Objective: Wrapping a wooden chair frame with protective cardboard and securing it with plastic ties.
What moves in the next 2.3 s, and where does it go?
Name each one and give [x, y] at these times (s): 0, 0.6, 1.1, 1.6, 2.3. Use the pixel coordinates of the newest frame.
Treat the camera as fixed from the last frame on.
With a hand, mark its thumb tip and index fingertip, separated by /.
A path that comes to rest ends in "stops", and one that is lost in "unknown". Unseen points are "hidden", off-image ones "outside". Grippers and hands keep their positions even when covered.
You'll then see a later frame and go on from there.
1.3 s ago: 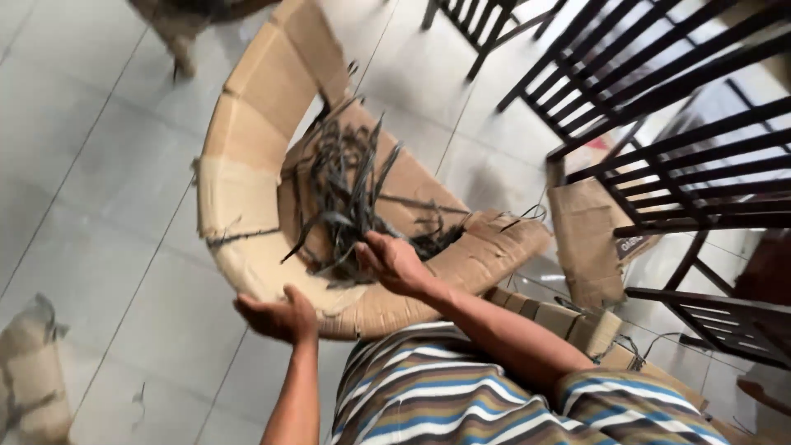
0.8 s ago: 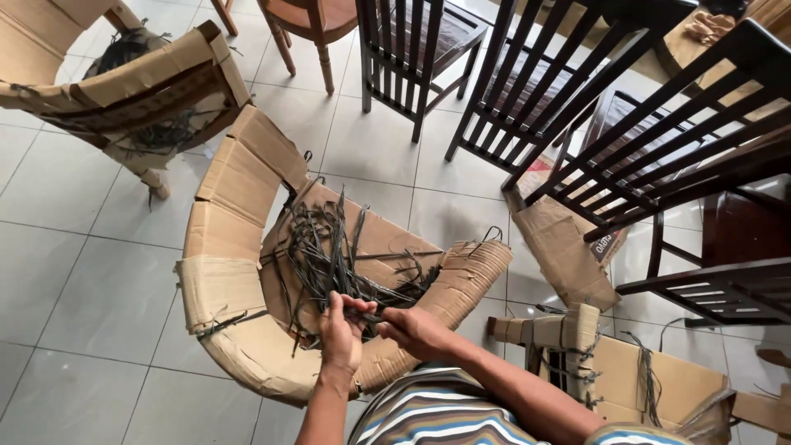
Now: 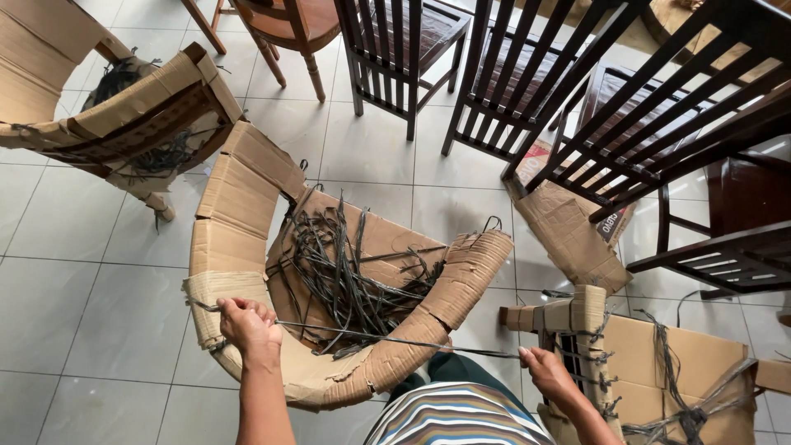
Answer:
black plastic tie strand: [383, 339] [399, 341] [389, 347] [409, 360] [450, 336]
left hand: [220, 298]/[244, 308] [257, 263]/[281, 279] [232, 269]/[256, 282] [369, 289]/[383, 321] [390, 303]/[394, 320]
right hand: [521, 347]/[522, 366] [540, 379]/[536, 403] [550, 393]/[545, 419] [474, 359]/[486, 322] [503, 356]/[493, 359]

